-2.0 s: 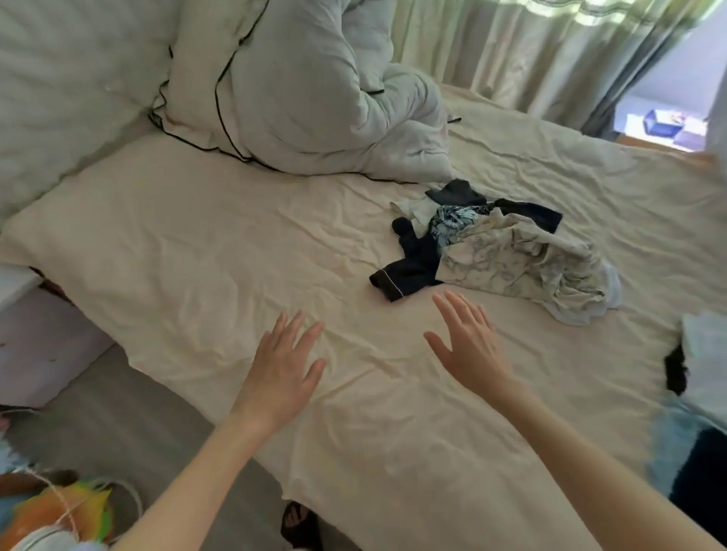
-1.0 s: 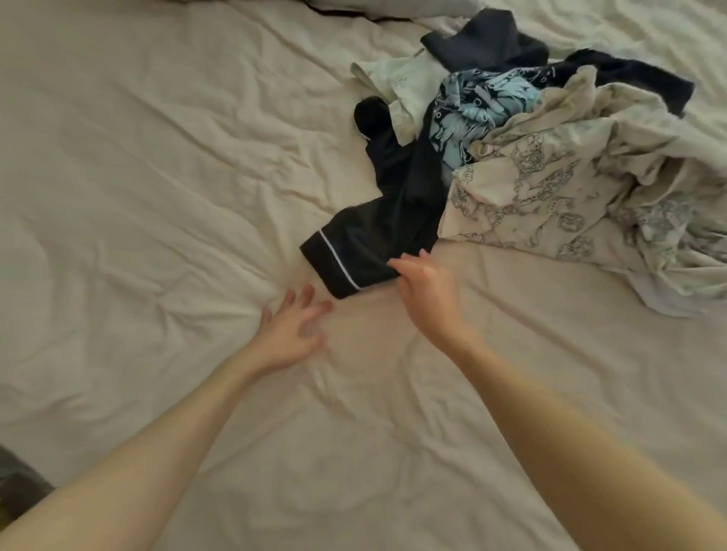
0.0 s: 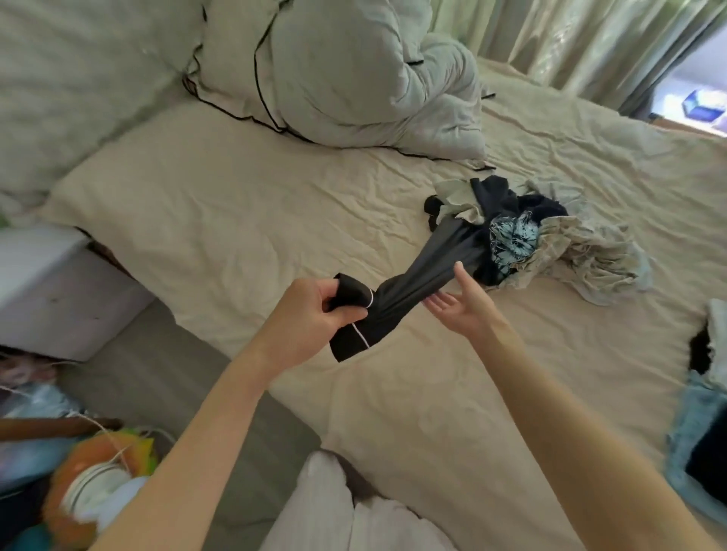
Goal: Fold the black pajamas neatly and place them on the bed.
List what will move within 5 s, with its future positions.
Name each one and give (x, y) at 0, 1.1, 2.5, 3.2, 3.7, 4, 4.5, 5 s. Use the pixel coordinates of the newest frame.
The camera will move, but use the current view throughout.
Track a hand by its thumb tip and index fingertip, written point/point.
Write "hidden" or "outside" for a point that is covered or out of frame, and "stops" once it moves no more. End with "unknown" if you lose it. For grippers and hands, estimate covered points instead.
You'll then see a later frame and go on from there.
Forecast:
black pajama shirt with white piping: (437, 261) (327, 253) (277, 203) (315, 236) (295, 206) (337, 231) (312, 271) (332, 257)
left hand: (363, 313)/(376, 299) (198, 68)/(200, 66) (288, 233)/(302, 214) (275, 57)/(246, 42) (173, 65)/(144, 42) (289, 127)/(254, 29) (236, 39)/(245, 34) (285, 114)/(265, 75)
right hand: (450, 264)/(436, 287) (267, 91)/(257, 61) outside (326, 69)/(326, 64) (371, 108)/(360, 108) (285, 60)/(241, 54) (338, 175)/(327, 167) (224, 23)/(209, 31)

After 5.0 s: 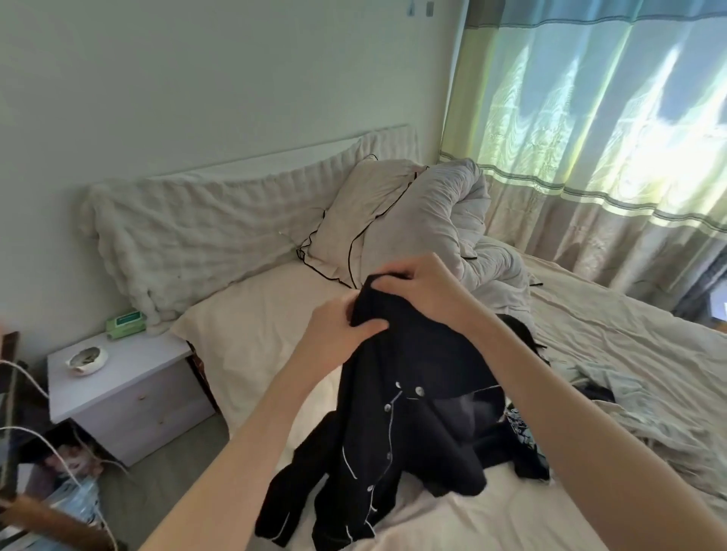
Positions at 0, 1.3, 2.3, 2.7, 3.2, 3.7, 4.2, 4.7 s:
black pajama shirt with white piping: (403, 409) (381, 449) (362, 429) (376, 423) (396, 467) (392, 483) (396, 484) (385, 487)
left hand: (390, 319)/(381, 296) (385, 320)/(359, 301) (285, 323)/(296, 325) (315, 314)/(320, 307) (361, 492)/(363, 485) (362, 546)/(354, 506) outside/(357, 494) (355, 446)/(359, 447)
right hand: (371, 280)/(363, 282) (347, 291)/(350, 298) (380, 334)/(386, 345) (422, 299)/(424, 304) (478, 465)/(475, 472) (414, 513)/(401, 487) (419, 462)/(417, 464) (383, 484)/(386, 442)

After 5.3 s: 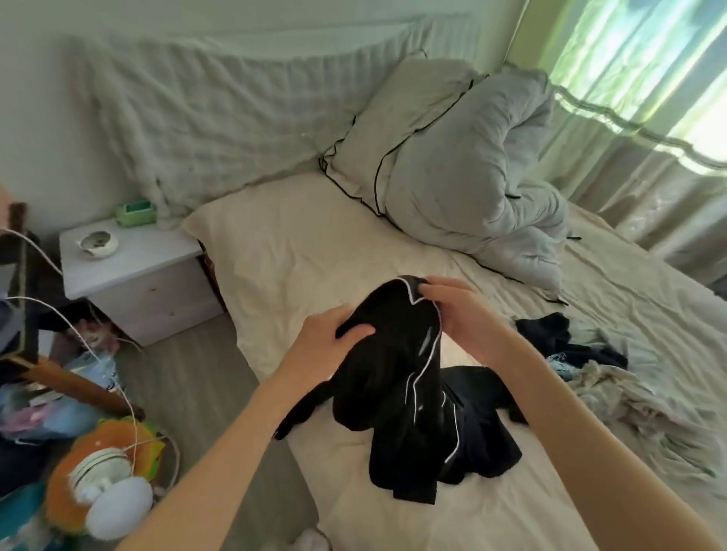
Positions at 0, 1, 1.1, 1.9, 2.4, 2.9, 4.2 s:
black pajama shirt with white piping: (409, 392) (406, 400) (417, 407) (432, 409) (450, 363) (495, 229) (446, 296)
left hand: (375, 324)/(362, 333) (409, 316)/(392, 287) (404, 349)/(391, 295) (370, 276)/(368, 277) (391, 203)/(391, 171) outside (340, 85)/(339, 113)
right hand: (412, 289)/(405, 300) (456, 264)/(445, 274) (465, 255)/(460, 262) (510, 350)/(511, 325) (589, 211)/(587, 210) outside (639, 132)/(628, 118)

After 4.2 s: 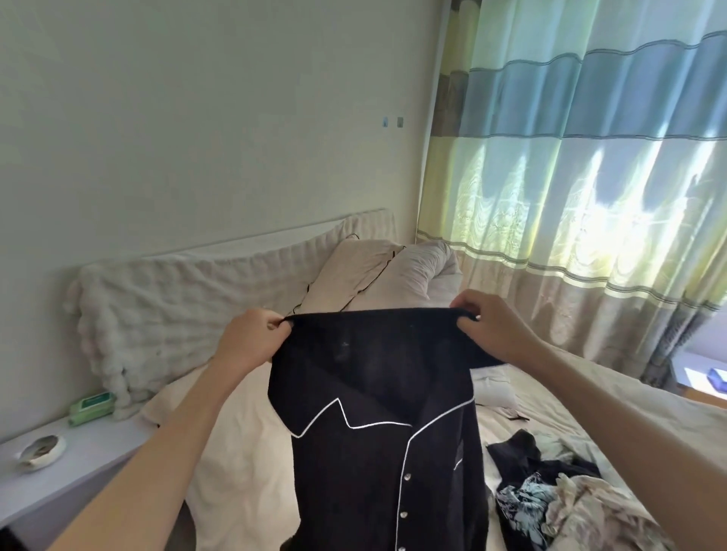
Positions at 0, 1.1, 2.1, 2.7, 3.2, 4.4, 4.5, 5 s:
black pajama shirt with white piping: (381, 449) (373, 484) (376, 486) (371, 479) (374, 481) (400, 502) (400, 498) outside
left hand: (289, 319)/(290, 332) (297, 326)/(303, 346) (298, 330)/(298, 344) (286, 331)/(295, 325) (302, 334)/(302, 344) (299, 322)/(309, 329) (303, 326)/(312, 333) (283, 388)/(284, 370)
right hand: (461, 320)/(449, 317) (440, 365)/(435, 366) (437, 346)/(453, 348) (447, 343)/(439, 333) (442, 330)/(436, 331) (456, 333)/(463, 338) (460, 331)/(465, 336) (593, 406)/(592, 391)

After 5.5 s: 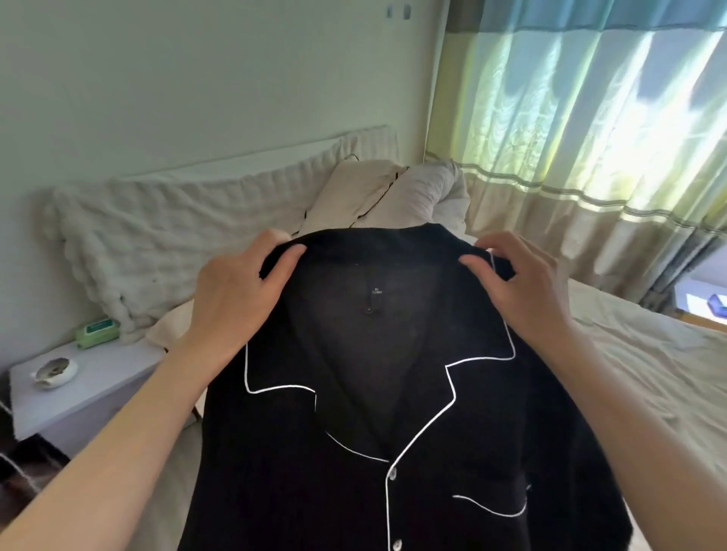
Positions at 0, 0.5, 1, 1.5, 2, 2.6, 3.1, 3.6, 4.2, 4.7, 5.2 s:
black pajama shirt with white piping: (392, 454) (364, 418) (362, 434) (370, 451) (369, 465) (351, 462) (360, 452) (351, 441) (350, 438) (350, 436) (346, 430)
left hand: (299, 245)/(290, 243) (320, 306)/(311, 310) (320, 339)/(313, 330) (291, 435)/(265, 423) (284, 518)/(278, 517) (234, 541)/(235, 537) (256, 448)/(251, 448) (213, 421)/(213, 419) (240, 443)/(246, 433) (240, 426)/(239, 424) (216, 394)/(215, 394)
right hand: (465, 251)/(472, 249) (379, 311)/(387, 309) (375, 338)/(382, 334) (361, 460)/(364, 441) (344, 535)/(350, 501) (320, 505)/(323, 477) (300, 448)/(305, 424) (305, 448)/(308, 428) (292, 427)/(298, 410) (297, 428)/(302, 415) (286, 434)/(284, 415)

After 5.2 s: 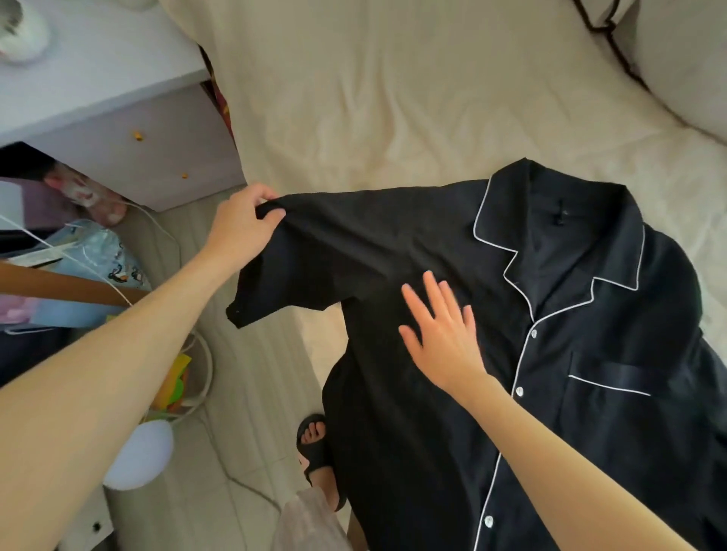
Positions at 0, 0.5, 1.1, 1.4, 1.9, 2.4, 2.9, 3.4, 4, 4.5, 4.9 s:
black pajama shirt with white piping: (523, 381) (545, 435) (523, 421) (532, 442) (532, 433) (528, 429) (527, 431) (550, 461) (534, 409) (502, 388) (510, 390)
left hand: (282, 203)/(279, 200) (491, 277)/(491, 245) (329, 299)/(325, 290) (409, 374)/(397, 353) (481, 519)/(490, 459) (510, 525)/(512, 480) (484, 524)/(467, 484) (429, 475)/(419, 442) (377, 340)/(375, 342) (341, 322)/(338, 326) (352, 321)/(350, 321)
right hand: (401, 328)/(406, 286) (518, 364)/(503, 350) (421, 417)/(443, 368) (470, 458)/(458, 439) (566, 522)/(582, 513) outside outside (664, 512)/(682, 488) (451, 229)/(470, 250) (450, 180)/(446, 177) (469, 214)/(461, 225)

